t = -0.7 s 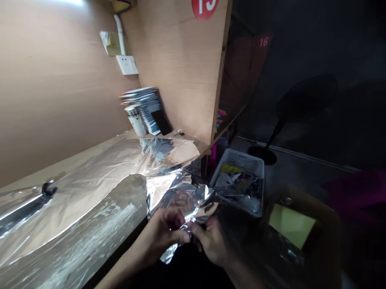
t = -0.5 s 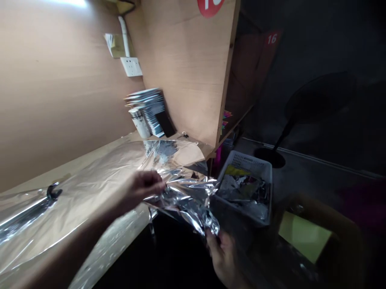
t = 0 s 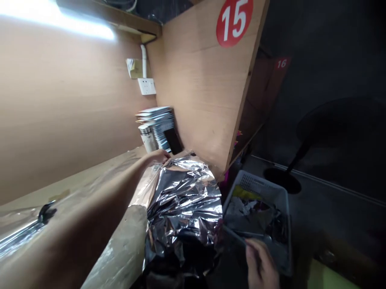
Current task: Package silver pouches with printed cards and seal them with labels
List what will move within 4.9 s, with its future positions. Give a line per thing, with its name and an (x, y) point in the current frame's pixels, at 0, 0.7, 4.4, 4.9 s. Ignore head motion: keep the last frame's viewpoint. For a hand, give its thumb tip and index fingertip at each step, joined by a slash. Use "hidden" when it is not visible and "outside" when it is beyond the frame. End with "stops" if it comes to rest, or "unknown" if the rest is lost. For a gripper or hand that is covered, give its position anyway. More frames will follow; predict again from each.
silver foil pouch: (175, 201) (170, 199) outside (102, 235)
left hand: (173, 159)/(170, 160) (171, 211)/(173, 192) (50, 240)/(62, 211) unknown

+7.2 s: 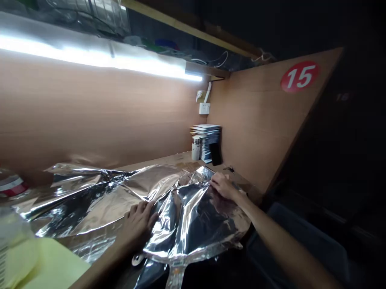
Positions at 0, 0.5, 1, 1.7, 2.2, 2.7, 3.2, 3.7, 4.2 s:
silver foil pouch: (190, 221) (181, 222) (179, 232) (179, 214) (179, 210) (175, 219) (174, 224) (169, 234) (177, 218)
left hand: (154, 215)/(154, 205) (143, 209)/(136, 220) (135, 252)/(146, 236) (152, 220)/(158, 227) (157, 211)/(154, 215) (150, 253)/(160, 228) (148, 246)/(153, 252) (148, 272)/(158, 252) unknown
right hand: (212, 182)/(213, 186) (193, 181)/(198, 172) (179, 194)/(174, 184) (193, 233)/(188, 237) (200, 234)/(200, 203) (206, 252)/(202, 252) unknown

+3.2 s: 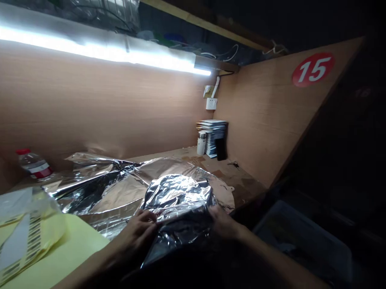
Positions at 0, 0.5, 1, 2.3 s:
silver foil pouch: (180, 209) (175, 216) (182, 204) (195, 187)
left hand: (157, 225)/(160, 231) (156, 246)/(165, 231) unknown

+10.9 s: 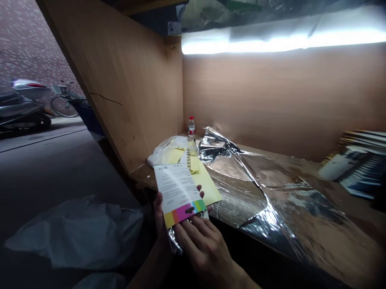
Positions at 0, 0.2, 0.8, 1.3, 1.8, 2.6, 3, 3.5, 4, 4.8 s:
silver foil pouch: (184, 230) (194, 219) hidden hidden hidden hidden hidden hidden hidden hidden
printed card sleeve with rainbow stripe: (179, 193) (185, 189) (220, 194) (238, 208) (239, 211) (240, 209) (244, 202) stops
left hand: (161, 191)/(188, 181) (172, 187)/(196, 177) (209, 184)/(233, 186) (254, 194)/(253, 184) (264, 200)/(253, 186) (260, 204)/(255, 205) (238, 220)/(236, 221) (237, 213)/(233, 223) (234, 216)/(227, 226) (230, 210)/(237, 210)
right hand: (185, 246)/(172, 226) (198, 240)/(188, 221) (199, 233)/(207, 206) (219, 240)/(229, 222) (223, 251)/(235, 223) (258, 246)/(248, 225) (255, 227)/(256, 230) (256, 222)/(256, 225) (254, 227)/(256, 229) (261, 226)/(256, 217)

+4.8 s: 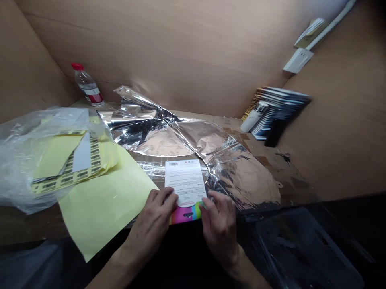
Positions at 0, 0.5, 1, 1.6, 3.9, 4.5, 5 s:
printed card sleeve with rainbow stripe: (185, 189) (184, 178) (184, 178) (184, 178) hidden hidden hidden
silver foil pouch: (205, 140) (205, 140) (205, 140) (205, 140) (205, 140) (217, 174) (225, 173)
left hand: (171, 204)/(179, 200) (142, 255)/(151, 250) (116, 246)/(115, 214) (112, 242)/(110, 213) (199, 231)/(217, 209) (232, 202)/(233, 178) (256, 234)/(234, 238)
right hand: (204, 209)/(199, 201) (160, 209)/(138, 208) (136, 217)/(119, 223) (187, 184)/(191, 187) (257, 230)/(254, 224) (254, 238)/(245, 238) (267, 246)/(297, 228)

